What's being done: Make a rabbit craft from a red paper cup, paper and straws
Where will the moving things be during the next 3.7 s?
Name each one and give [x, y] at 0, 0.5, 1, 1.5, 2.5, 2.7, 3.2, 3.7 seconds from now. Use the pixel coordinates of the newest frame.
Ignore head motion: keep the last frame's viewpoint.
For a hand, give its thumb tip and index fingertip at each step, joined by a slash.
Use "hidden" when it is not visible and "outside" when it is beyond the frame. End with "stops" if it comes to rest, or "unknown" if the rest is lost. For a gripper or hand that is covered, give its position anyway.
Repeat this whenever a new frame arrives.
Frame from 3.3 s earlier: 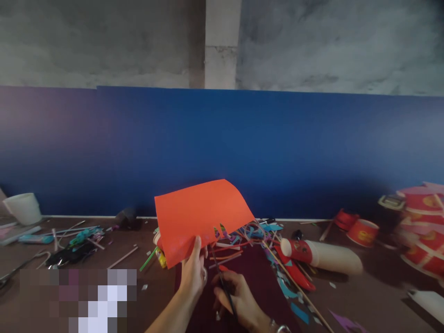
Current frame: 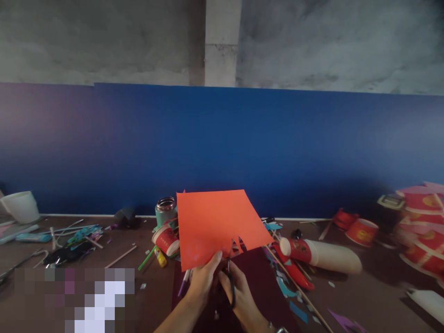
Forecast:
large orange-red paper sheet: [218, 225] [219, 224] [220, 223] [221, 221] [232, 233] [234, 238] [238, 248] [242, 251]
black-handled scissors: [230, 273] [229, 272] [224, 267] [244, 266] [240, 265] [238, 264] [237, 264] [239, 270]
right hand: [219, 272]/[214, 265] [217, 275]/[215, 270] [217, 287]/[219, 284] [250, 286]/[245, 285] [241, 281]/[244, 284] [239, 280]/[242, 283] [239, 281]/[240, 284] [236, 282]/[239, 286]

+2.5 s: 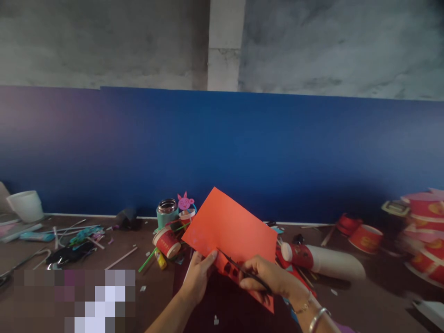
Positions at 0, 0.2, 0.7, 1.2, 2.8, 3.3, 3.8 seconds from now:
large orange-red paper sheet: [232, 237] [234, 242] [239, 252] [243, 255] [245, 254] [247, 253] [248, 251]
black-handled scissors: [240, 269] [239, 269] [237, 269] [239, 274] [231, 277] [228, 268] [236, 263]
left hand: [218, 250]/[217, 238] [221, 253]/[222, 242] [222, 255]/[223, 247] [212, 247]/[211, 241] [214, 248]/[213, 248] [212, 246]/[214, 244] [217, 249]/[217, 247]
right hand: [241, 286]/[244, 290] [240, 285]/[242, 289] [239, 286]/[240, 289] [236, 287]/[239, 291] [213, 274]/[213, 281] [215, 274]/[215, 274] [239, 279]/[233, 279]

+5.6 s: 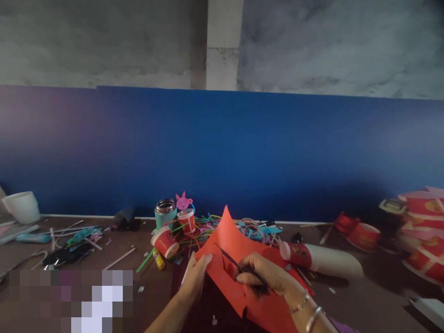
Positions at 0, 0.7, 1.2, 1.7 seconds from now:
large orange-red paper sheet: [251, 266] [260, 277] [247, 265] [247, 265]
black-handled scissors: [238, 265] [239, 269] [237, 262] [252, 258]
orange-red paper strip: hidden [218, 291] [208, 266] [218, 260]
left hand: [214, 254]/[214, 253] [217, 264]/[221, 264] [200, 247]/[198, 251] [207, 252]/[209, 264]
right hand: [240, 281]/[247, 287] [239, 285]/[236, 289] [233, 275]/[230, 275] [244, 255]/[241, 251]

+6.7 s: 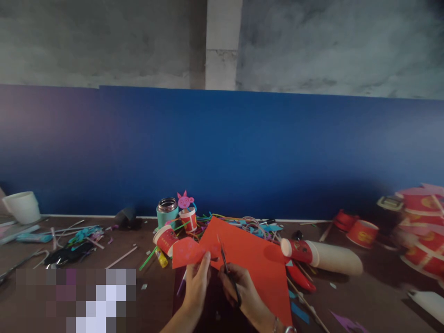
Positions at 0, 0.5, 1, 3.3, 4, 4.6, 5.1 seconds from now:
orange-red paper strip: [194, 253] [194, 249] [195, 251] [199, 238] [202, 236] [206, 234] [213, 233]
right hand: [217, 273]/[219, 280] [217, 274]/[218, 281] [218, 276]/[218, 281] [213, 276]/[217, 286] stops

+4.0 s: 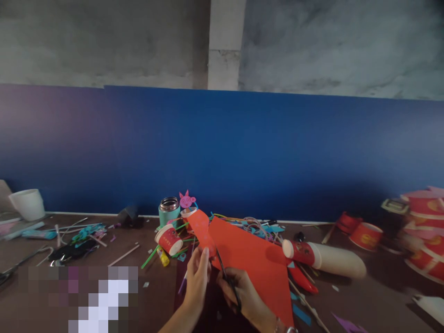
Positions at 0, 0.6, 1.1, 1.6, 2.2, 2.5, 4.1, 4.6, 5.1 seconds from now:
orange-red paper strip: [204, 236] [208, 234] [214, 233] [217, 233] [227, 236] [230, 238] [239, 255] hidden hidden
left hand: [210, 249]/[209, 256] [217, 256]/[219, 255] [214, 254]/[212, 260] [212, 254]/[211, 256] [216, 254]/[214, 263] [215, 254]/[212, 264] [218, 255]/[216, 264] unknown
right hand: [214, 277]/[218, 288] [215, 278]/[221, 289] [214, 279]/[219, 289] [214, 278]/[219, 289] [217, 277]/[221, 285] [216, 276]/[220, 286] [217, 277]/[220, 284] [217, 277]/[219, 282] [219, 281]/[212, 282]

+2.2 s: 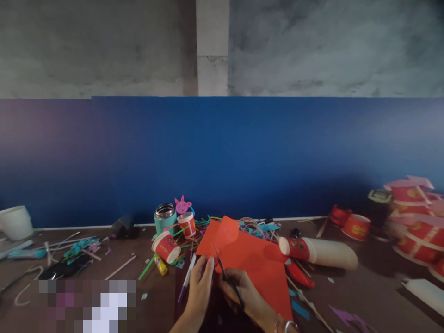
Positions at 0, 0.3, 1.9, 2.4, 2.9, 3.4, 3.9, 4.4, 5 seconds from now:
orange-red paper strip: [224, 239] [227, 240] [236, 257] hidden hidden hidden hidden hidden hidden
small orange-red paper cutout: hidden hidden hidden hidden hidden [203, 257] [214, 263] [218, 267] [219, 267]
right hand: [215, 281]/[221, 289] [215, 280]/[220, 290] [216, 281]/[219, 287] [216, 281]/[219, 285] [218, 285]/[211, 287] [223, 277]/[207, 281] [226, 281]/[218, 286] [226, 279]/[222, 288] [225, 280]/[226, 290]

